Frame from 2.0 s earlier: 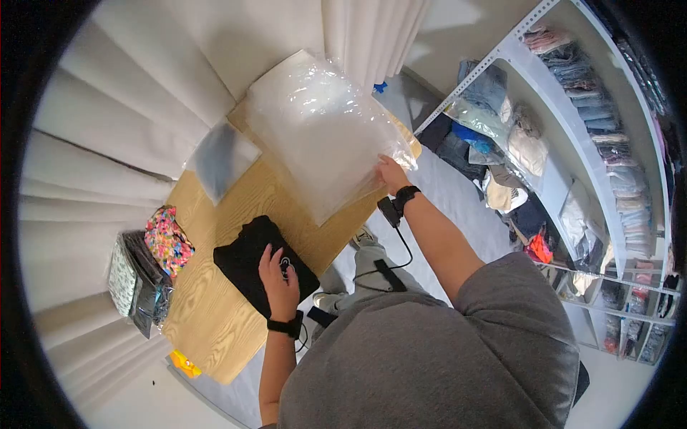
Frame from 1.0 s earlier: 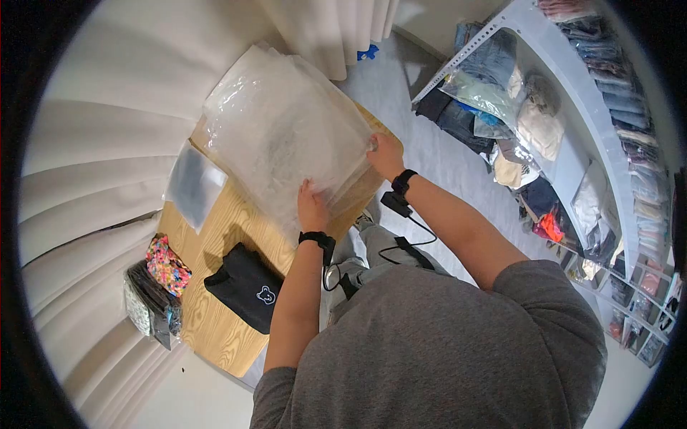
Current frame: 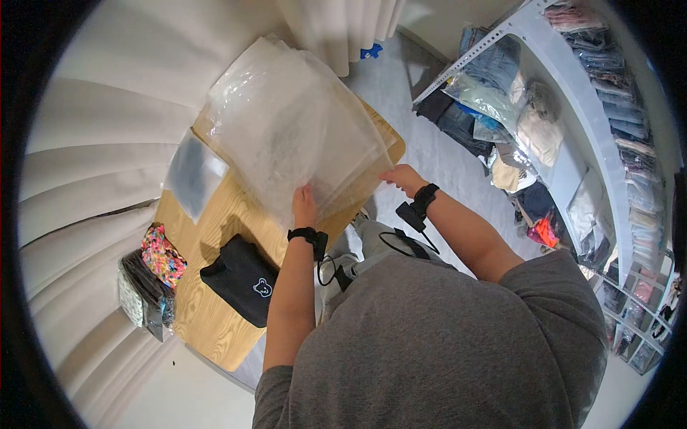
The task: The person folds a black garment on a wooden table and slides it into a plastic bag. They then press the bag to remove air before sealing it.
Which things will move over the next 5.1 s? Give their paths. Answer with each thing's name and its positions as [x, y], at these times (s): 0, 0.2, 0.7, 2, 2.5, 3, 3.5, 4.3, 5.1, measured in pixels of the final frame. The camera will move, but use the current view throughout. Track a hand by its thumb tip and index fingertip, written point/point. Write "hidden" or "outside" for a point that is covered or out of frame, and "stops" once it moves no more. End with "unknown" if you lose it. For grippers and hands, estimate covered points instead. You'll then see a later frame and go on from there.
folded black garment with bear logo: [242, 279] [242, 279] [242, 279] [242, 279] [242, 279] [242, 279] [249, 282] [246, 235] [267, 257]
clear plastic bag: [297, 133] [293, 131] [287, 127] [348, 180] [193, 377] [224, 328] [223, 318] [220, 313] [219, 312]
left hand: [311, 183]/[308, 182] [334, 191]/[319, 173] [298, 173]/[299, 165] [324, 210]/[333, 197] [215, 373]/[206, 364] [250, 356]/[247, 355] [251, 347]/[245, 348] [253, 336]/[241, 341] [259, 312]/[259, 313]
right hand: [380, 172]/[384, 174] [354, 167]/[353, 162] [367, 146]/[376, 142] [360, 126]/[334, 115] [156, 386]/[153, 392] [239, 291]/[243, 281] [247, 276]/[255, 272] [263, 231]/[262, 223] [270, 249]/[273, 246]

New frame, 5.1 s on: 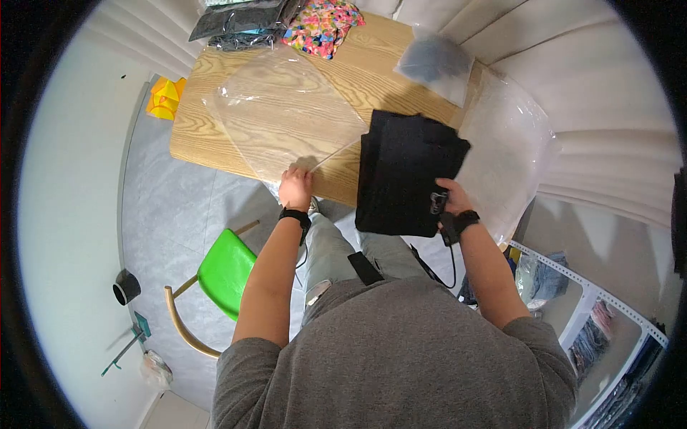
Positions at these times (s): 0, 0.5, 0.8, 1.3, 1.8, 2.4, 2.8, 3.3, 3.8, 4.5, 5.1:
folded black garment with bear logo: [406, 173] [395, 174] [397, 178] [397, 178] [397, 178] [397, 178] [397, 178] [397, 178] [397, 178] [402, 173] [382, 186]
clear plastic bag: [284, 116] [277, 110] [266, 109] [249, 113] [253, 114] [243, 124] [270, 127] [250, 124] [277, 125] [290, 121] [289, 118]
left hand: [309, 173]/[305, 172] [295, 167]/[291, 167] [282, 166]/[278, 167] [257, 168]/[253, 171] [271, 171]/[267, 172] [282, 145]/[278, 138] [256, 172]/[255, 164] [213, 172]/[219, 150] [281, 163]/[285, 145] [301, 179]/[311, 162] [315, 174]/[315, 154]
right hand: [435, 181]/[430, 180] [422, 161]/[432, 145] [348, 126]/[351, 104] [311, 103]/[324, 87] [321, 106]/[319, 111] [285, 133]/[288, 132] [331, 109]/[333, 107] [353, 112]/[356, 110] [427, 141]/[443, 135] [423, 173]/[417, 175] [417, 175]/[406, 174]

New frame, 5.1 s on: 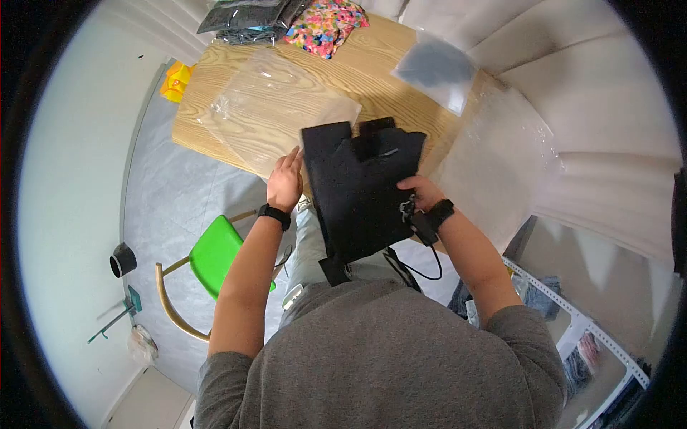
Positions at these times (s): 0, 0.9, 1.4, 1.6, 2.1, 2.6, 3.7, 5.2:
folded black garment with bear logo: [360, 190] [329, 177] [331, 182] [330, 182] [322, 182] [314, 166] [307, 161] [271, 131]
clear plastic bag: [277, 116] [250, 119] [251, 125] [249, 129] [255, 117] [264, 107] [266, 110] [240, 107]
left hand: [297, 172]/[299, 153] [280, 172]/[280, 143] [283, 166]/[286, 144] [282, 153]/[287, 138] [300, 157]/[308, 135] [300, 169]/[305, 154] [275, 183]/[269, 181] [265, 182]/[264, 181]
right hand: [397, 182]/[388, 180] [342, 160]/[344, 138] [329, 154]/[333, 136] [329, 154]/[334, 135] [321, 154]/[324, 134] [331, 130]/[344, 136] [284, 184]/[273, 161] [303, 134]/[303, 139]

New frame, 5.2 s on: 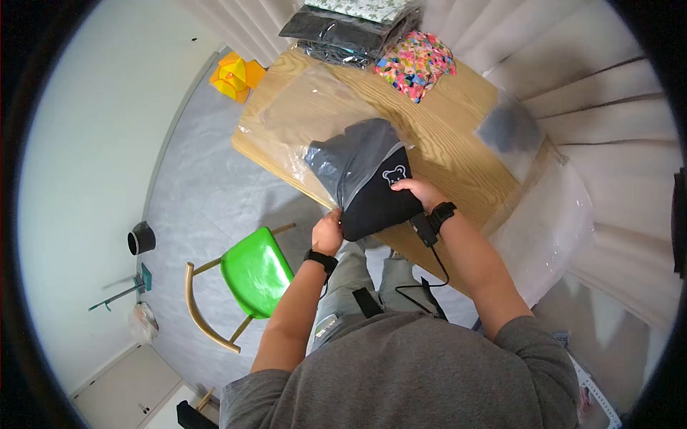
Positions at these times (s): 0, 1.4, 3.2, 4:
folded black garment with bear logo: [365, 177] [339, 152] [330, 151] [356, 163]
clear plastic bag: [322, 134] [322, 137] [341, 155] [353, 154]
left hand: [339, 219]/[337, 217] [337, 221]/[333, 226] [297, 106]/[285, 97] [316, 69]/[310, 71]
right hand: [394, 186]/[389, 187] [367, 167]/[369, 157] [355, 161]/[362, 146] [397, 165]/[405, 165]

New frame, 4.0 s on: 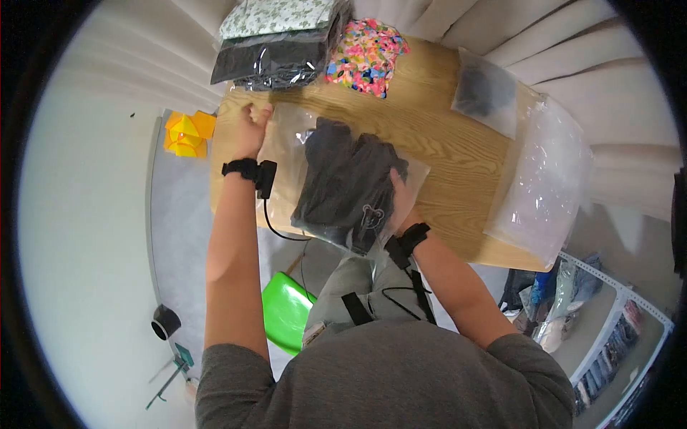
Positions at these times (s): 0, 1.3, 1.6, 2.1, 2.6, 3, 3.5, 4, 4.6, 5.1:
folded black garment with bear logo: [348, 187] [277, 189] [281, 192] [278, 201] [291, 176] [322, 169] stops
clear plastic bag: [341, 180] [299, 197] [301, 200] [302, 206] [315, 199] [343, 195] [344, 192] [347, 191] [344, 190] [348, 186]
left hand: [266, 107]/[260, 109] [343, 284]/[337, 283] [343, 283]/[335, 284] [332, 279]/[325, 286] [346, 310]/[341, 307] [328, 277]/[319, 284] [415, 248]/[406, 225] [425, 236]/[418, 216] [422, 248]/[413, 243] [425, 236]/[415, 231]
right hand: [391, 173]/[397, 168] [300, 219]/[299, 225] [308, 159]/[299, 168] [307, 204]/[314, 194] [292, 196]/[279, 201] [328, 212]/[318, 229] [373, 192]/[382, 179] [396, 196]/[378, 184] [363, 172]/[362, 148] [375, 167]/[378, 160]

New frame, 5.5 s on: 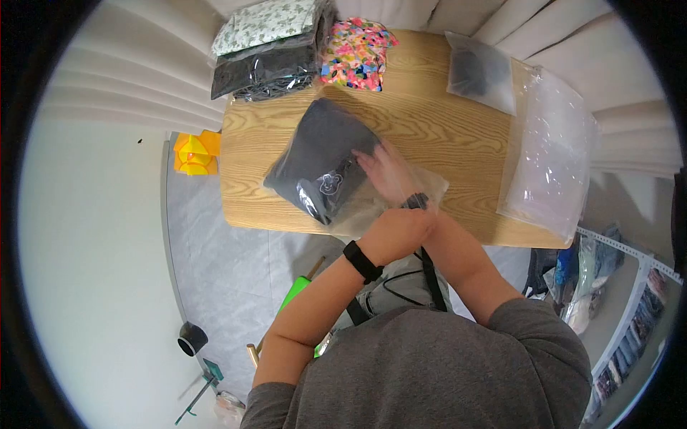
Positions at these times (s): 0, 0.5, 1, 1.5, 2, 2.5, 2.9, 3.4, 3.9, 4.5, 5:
folded black garment with bear logo: [324, 161] [373, 143] [373, 143] [372, 143] [374, 144] [408, 142] [408, 140] [408, 140] [408, 140] [418, 138] [430, 158]
clear plastic bag: [353, 178] [384, 172] [387, 173] [382, 173] [384, 183] [408, 180] [409, 177] [409, 177] [409, 177] [420, 178] [427, 204]
left hand: [431, 229]/[424, 224] [412, 251]/[404, 248] [429, 250]/[421, 244] [426, 264]/[420, 256] [326, 186]/[323, 180] [366, 154]/[362, 155] [407, 167]/[415, 135] unknown
right hand: [368, 158]/[371, 137] [420, 168]/[428, 155] [395, 187]/[402, 156] [368, 199]/[367, 169] [470, 183]/[467, 188] [478, 218]/[477, 224] [421, 183]/[415, 154] [423, 172]/[414, 145] [450, 168]/[458, 146] [486, 174]/[476, 187] [516, 197]/[507, 205]

